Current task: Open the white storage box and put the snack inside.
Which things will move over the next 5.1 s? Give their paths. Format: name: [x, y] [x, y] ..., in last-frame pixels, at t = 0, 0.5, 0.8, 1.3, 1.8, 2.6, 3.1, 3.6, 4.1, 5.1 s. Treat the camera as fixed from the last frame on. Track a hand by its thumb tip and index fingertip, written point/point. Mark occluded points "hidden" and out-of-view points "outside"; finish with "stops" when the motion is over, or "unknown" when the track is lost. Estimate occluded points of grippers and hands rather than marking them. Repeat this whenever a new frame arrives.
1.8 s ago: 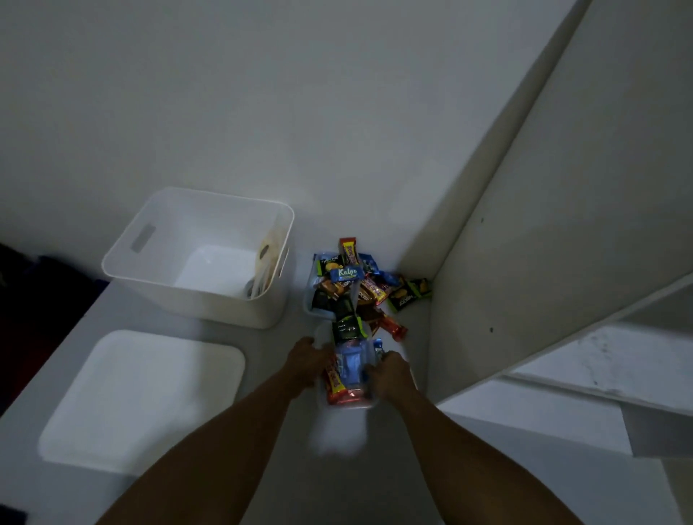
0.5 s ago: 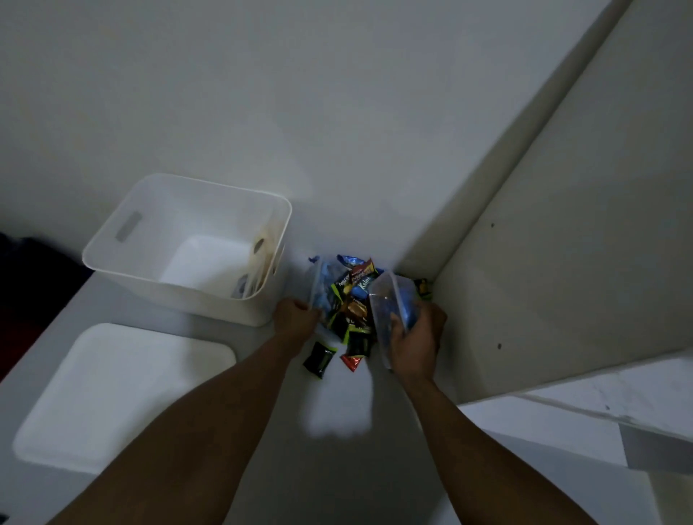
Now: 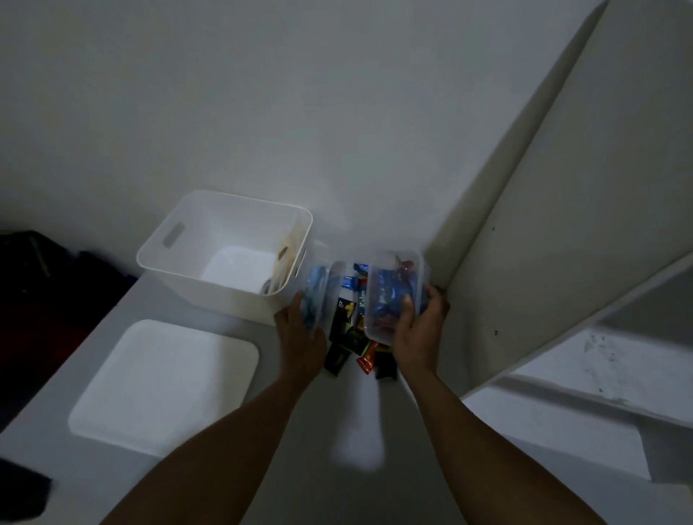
clear plastic container with blue and red snacks: [394, 297] [358, 325] [309, 363] [301, 386] [325, 370] [301, 196] [223, 224] [232, 266] [226, 262] [207, 254]
clear plastic container with light blue snacks: [318, 297] [308, 330] [274, 366] [290, 405] [320, 385] [295, 207] [214, 241] [224, 275] [221, 275] [233, 262]
left hand: [317, 328]/[302, 294] [305, 358]/[302, 332] [283, 384]/[282, 371] [274, 384]/[283, 389] [310, 370]/[307, 360] [275, 203]/[251, 169] [205, 221]/[201, 201] [214, 267]/[211, 248] [220, 268]/[217, 251] [329, 231]/[331, 215]
right hand: [410, 294]/[422, 285] [385, 318]/[385, 313] [343, 349]/[336, 353] [324, 375]/[327, 368] [338, 357]/[343, 356] [315, 201]/[348, 170] [208, 233]/[234, 205] [204, 281]/[238, 254] [230, 262]/[241, 249] [359, 224]/[358, 217]

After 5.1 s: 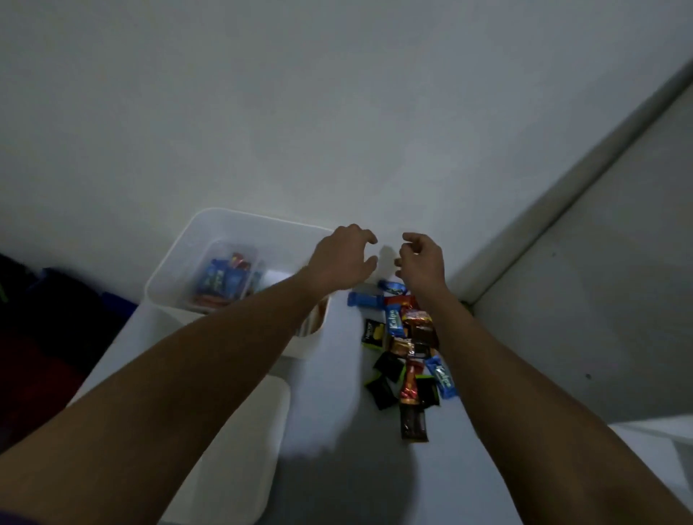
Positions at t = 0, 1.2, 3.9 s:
bunch of mostly black and green snack packets: [405, 370] [404, 372] [278, 293]
left hand: [376, 258]/[373, 239] [401, 384]/[397, 341] [254, 246]/[258, 244]
right hand: [405, 247]/[399, 238] [404, 404]/[438, 350] [306, 206]/[300, 231]

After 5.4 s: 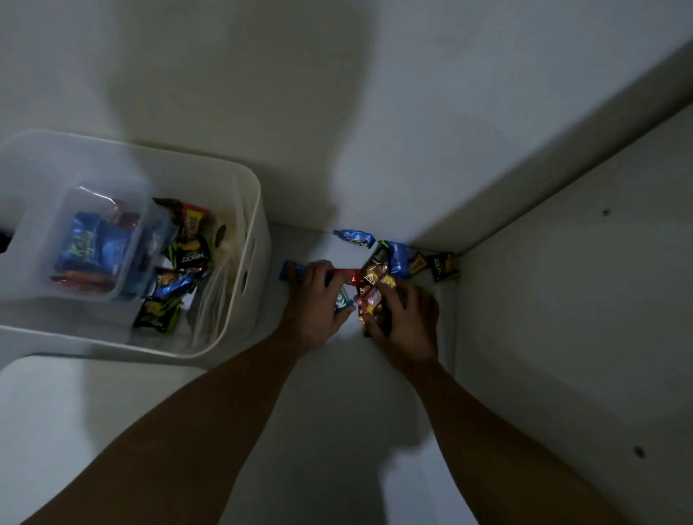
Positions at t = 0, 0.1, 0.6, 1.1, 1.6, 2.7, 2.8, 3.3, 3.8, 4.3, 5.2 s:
bunch of blue and red snack packets: [327, 284] [332, 287] [330, 297] [333, 288] [355, 252] [172, 238] [180, 242] [180, 242] hidden hidden hidden
bunch of brown and orange snack packets: [378, 298] [378, 302] [376, 316] [378, 314] [449, 278] [136, 212] [136, 228] hidden hidden hidden hidden
bunch of blue, black and brown snack packets: [398, 258] [398, 258] [398, 258] [398, 258] [398, 258] [398, 258] [398, 258] [398, 258] [392, 272] [366, 268] [351, 270]
left hand: [349, 306]/[341, 279] [345, 307]/[342, 277] [348, 302]/[331, 291] [338, 298]/[330, 288] [362, 281]/[355, 267] [68, 227]/[84, 205] [93, 230]/[91, 207] [265, 241]/[233, 190] [303, 246]/[281, 194] [305, 246]/[291, 201] [310, 246]/[290, 198]
right hand: [367, 317]/[381, 283] [367, 318]/[381, 288] [362, 317]/[375, 300] [370, 312]/[372, 302] [420, 286]/[431, 267] [140, 140]/[128, 204] [171, 148]/[145, 207] [360, 208]/[356, 240] [387, 284]/[422, 272] [327, 286]/[373, 238] [313, 287]/[340, 248]

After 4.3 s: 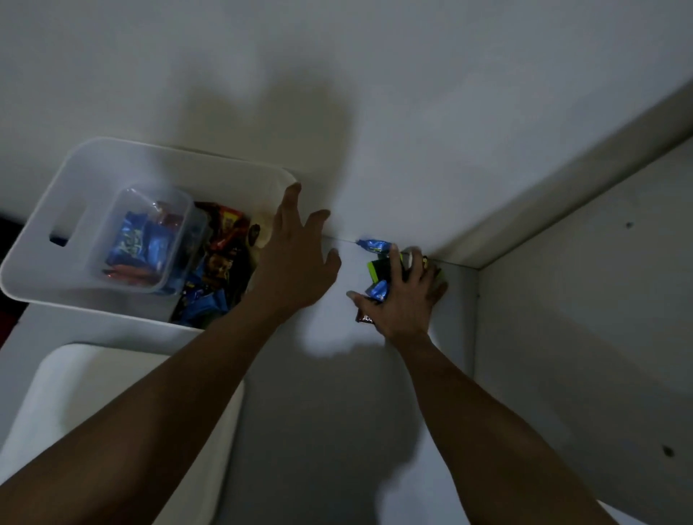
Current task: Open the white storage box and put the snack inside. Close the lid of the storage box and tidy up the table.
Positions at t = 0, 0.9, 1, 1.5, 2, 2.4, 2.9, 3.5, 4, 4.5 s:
white storage box lid: [117, 433] [117, 433] [117, 433] [117, 433] [117, 433] [117, 433] [117, 433] [117, 433] [112, 457] [129, 458]
bunch of blue, black and brown snack packets: [388, 277] [372, 279] [369, 281] [368, 278] [405, 239] [286, 165] [219, 241] stops
left hand: [335, 250]/[325, 208] [341, 250]/[324, 205] [341, 251]/[325, 208] [340, 246]/[326, 212] [332, 249]/[315, 205] [125, 256]/[81, 209] [93, 272]/[65, 230] [69, 326]/[3, 304] [97, 439]/[45, 420] [70, 481]/outside
right hand: [351, 292]/[396, 247] [337, 292]/[364, 256] [342, 287]/[359, 261] [355, 285]/[360, 265] [384, 235]/[388, 232] [232, 164]/[243, 164] [135, 138]/[196, 159] [314, 284]/[331, 284] [216, 447]/[247, 429] [187, 482]/[217, 463]

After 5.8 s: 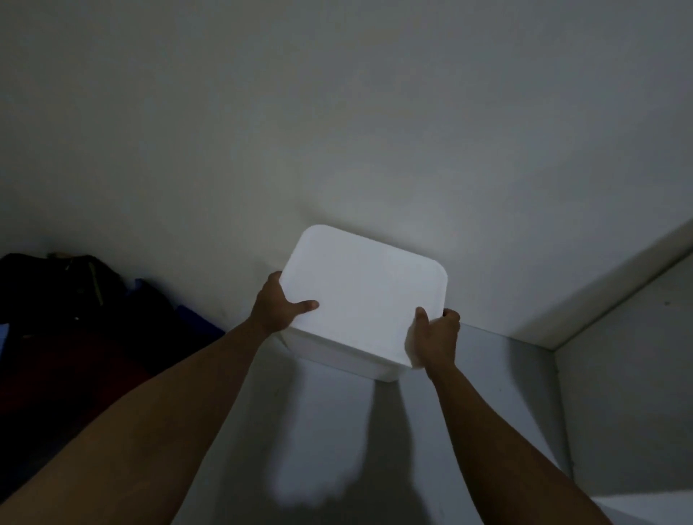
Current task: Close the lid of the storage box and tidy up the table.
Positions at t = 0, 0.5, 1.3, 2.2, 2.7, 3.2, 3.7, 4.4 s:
white storage box lid: [363, 294] [358, 283] [365, 303] stops
left hand: [318, 304]/[285, 279] [310, 292]/[284, 273] [308, 287]/[288, 266] [321, 287]/[292, 265] [340, 277]/[307, 245] [323, 234]/[311, 255] [326, 241]/[312, 240] [380, 303]/[359, 271]
right hand: [420, 308]/[439, 313] [418, 296]/[434, 302] [432, 307]/[444, 291] [441, 307]/[440, 302] [427, 291]/[438, 290] [436, 272]/[421, 293] [440, 272]/[424, 294] [414, 296]/[427, 283]

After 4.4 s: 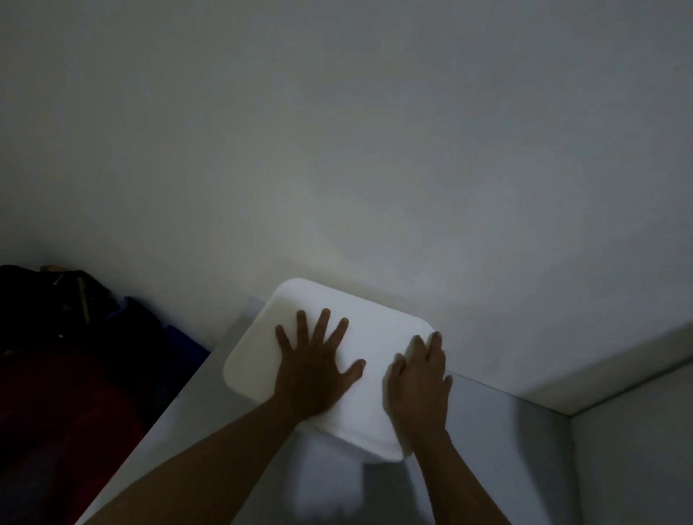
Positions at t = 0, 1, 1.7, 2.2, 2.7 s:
left hand: [360, 361]/[341, 318] [338, 395]/[311, 333] [314, 348]/[289, 302] [313, 347]/[289, 301] [329, 392]/[307, 361]
right hand: [403, 355]/[420, 337] [368, 386]/[384, 355] [363, 368]/[376, 358] [351, 333]/[358, 308] [345, 452]/[371, 391]

